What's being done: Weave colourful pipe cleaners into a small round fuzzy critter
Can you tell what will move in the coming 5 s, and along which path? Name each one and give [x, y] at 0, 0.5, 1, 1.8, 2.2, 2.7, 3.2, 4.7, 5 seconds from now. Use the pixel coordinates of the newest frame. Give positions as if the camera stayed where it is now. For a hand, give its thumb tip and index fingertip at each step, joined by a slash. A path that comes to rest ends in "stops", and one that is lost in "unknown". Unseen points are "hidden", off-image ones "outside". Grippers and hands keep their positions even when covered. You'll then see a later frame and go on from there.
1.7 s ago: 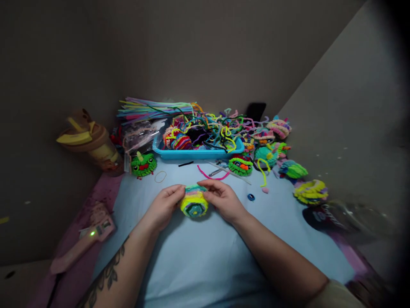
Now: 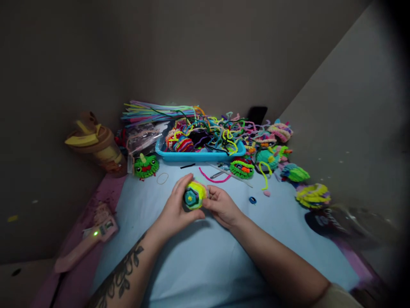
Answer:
round yellow and teal woven pipe cleaner body: [195, 196] [194, 197] [200, 185] [194, 186] [192, 191] [192, 194] [190, 194] [188, 194] [192, 195]
left hand: [205, 214]/[192, 176] [204, 213]/[194, 177] [195, 193]/[186, 175] [183, 188]/[185, 181] [183, 191]/[184, 184] [186, 204]/[186, 181] [175, 198]/[178, 190] [180, 201]/[183, 184] [196, 212]/[196, 183]
right hand: [201, 204]/[198, 194] [202, 200]/[196, 194] [207, 195]/[202, 185] [207, 186]/[206, 178] [203, 194]/[200, 184] [205, 198]/[199, 183] [206, 198]/[197, 186] [197, 204]/[189, 188] [203, 186]/[198, 174]

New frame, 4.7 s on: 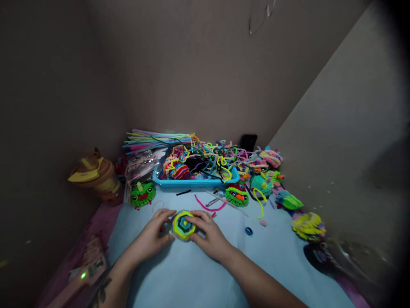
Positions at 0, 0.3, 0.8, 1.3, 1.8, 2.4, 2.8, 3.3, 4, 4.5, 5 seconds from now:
pale pink pipe cleaner: hidden hidden hidden hidden hidden [217, 117] [183, 178] [169, 225] [175, 216] [178, 214] [183, 215]
left hand: [176, 233]/[179, 213] [192, 245]/[192, 212] [188, 246]/[190, 216] [186, 248]/[190, 216] [187, 247]/[190, 216] [186, 248]/[189, 216] [175, 217]/[181, 212] [162, 213]/[168, 200] [149, 207]/[150, 207] [150, 206]/[151, 205] [143, 204]/[140, 195]
right hand: [193, 236]/[186, 219] [199, 217]/[194, 204] [206, 151]/[207, 148] [216, 140]/[215, 136] [217, 151]/[208, 145] [229, 113]/[228, 116] [195, 174]/[198, 180] [176, 229]/[175, 233] [214, 218]/[207, 217] [219, 211]/[216, 213] [223, 216]/[220, 220]

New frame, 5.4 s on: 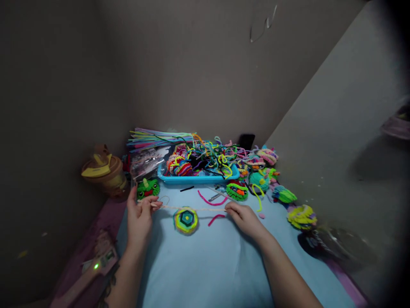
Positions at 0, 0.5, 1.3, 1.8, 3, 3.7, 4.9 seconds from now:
pale pink pipe cleaner: [190, 209] [191, 204] [196, 221] [148, 243] [134, 247] [135, 245] [140, 245]
pale pink pipe cleaner: hidden hidden hidden hidden [158, 130] [201, 187] [209, 185]
left hand: [150, 197]/[136, 188] [154, 198]/[153, 199] [158, 200]/[146, 191] [195, 233]/[202, 224] [179, 215]/[184, 213] [176, 209]/[174, 201] [189, 216]/[190, 215]
right hand: [228, 210]/[225, 213] [232, 207]/[229, 210] [235, 207]/[233, 210] [201, 230]/[196, 231] [193, 141]/[192, 144] [228, 204]/[226, 206] [231, 199]/[231, 202]

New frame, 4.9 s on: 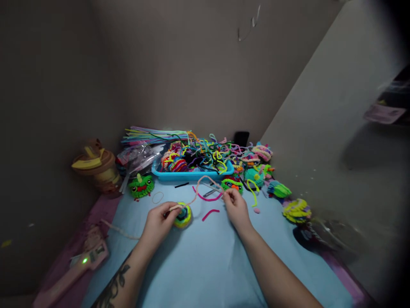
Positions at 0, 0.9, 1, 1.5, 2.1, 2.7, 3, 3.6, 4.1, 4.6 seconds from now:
pale pink pipe cleaner: [129, 236] [139, 238] [139, 238] [136, 243] [137, 244] [136, 248] [135, 248] [137, 250] [128, 252] [129, 256]
pale pink pipe cleaner: [202, 179] [213, 196] [214, 196] [188, 216] [212, 205] [228, 240] [229, 239] [250, 250] [246, 233] [245, 223]
left hand: [181, 209]/[183, 209] [188, 220]/[193, 218] [187, 220]/[193, 218] [178, 209]/[183, 208] [187, 214]/[190, 214] [186, 212]/[186, 218] [187, 211]/[187, 219] [187, 213]/[185, 223] [191, 216]/[187, 225] [191, 217]/[188, 227]
right hand: [224, 193]/[224, 196] [197, 219]/[190, 213] [197, 219]/[190, 217] [189, 214]/[188, 219] [194, 212]/[193, 214] [192, 214]/[190, 218] [193, 216]/[189, 219] [188, 216]/[192, 219] [191, 221]/[189, 222] [194, 220]/[191, 220]

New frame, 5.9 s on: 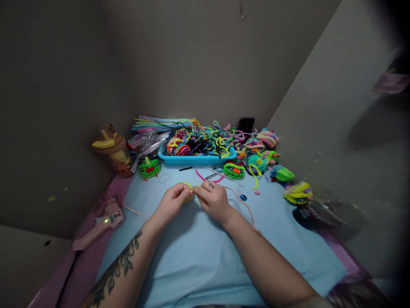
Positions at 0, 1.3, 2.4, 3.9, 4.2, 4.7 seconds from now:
pale pink pipe cleaner: [238, 197] [231, 202] [192, 196] [193, 190] [193, 190] [192, 194]
left hand: [191, 189]/[190, 197] [191, 191]/[190, 197] [187, 197]/[193, 199] [189, 194]/[191, 192] [187, 192]/[190, 192] [191, 196]/[187, 203]
right hand: [197, 192]/[193, 192] [196, 194]/[193, 195] [191, 198]/[194, 199] [196, 191]/[194, 195] [195, 192]/[193, 198] [196, 200]/[185, 200]

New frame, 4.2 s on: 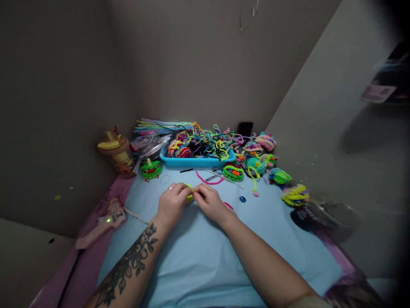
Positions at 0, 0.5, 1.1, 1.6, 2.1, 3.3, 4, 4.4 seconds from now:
pale pink pipe cleaner: [140, 219] [138, 218] [153, 217] [154, 215] [153, 214] [139, 214] [134, 212] [136, 210]
pale pink pipe cleaner: [193, 191] [193, 195] [186, 180] [189, 175] [191, 174] [172, 169] [168, 178] [176, 164]
long thin metal needle tool: [234, 183] [234, 183] [234, 183] [234, 183] [234, 183] [234, 183] [217, 176] [212, 164]
left hand: [189, 193]/[191, 193] [192, 197]/[188, 203] [160, 176]/[161, 179] [153, 175]/[155, 177] [150, 175]/[151, 177] [185, 190]/[189, 190] [170, 181]/[173, 180] [181, 180]/[183, 180]
right hand: [196, 193]/[194, 198] [197, 200]/[186, 200] [206, 184]/[201, 182] [221, 177]/[215, 177] [224, 178]/[220, 176] [198, 189]/[196, 187] [225, 179]/[224, 179] [221, 176]/[217, 171]

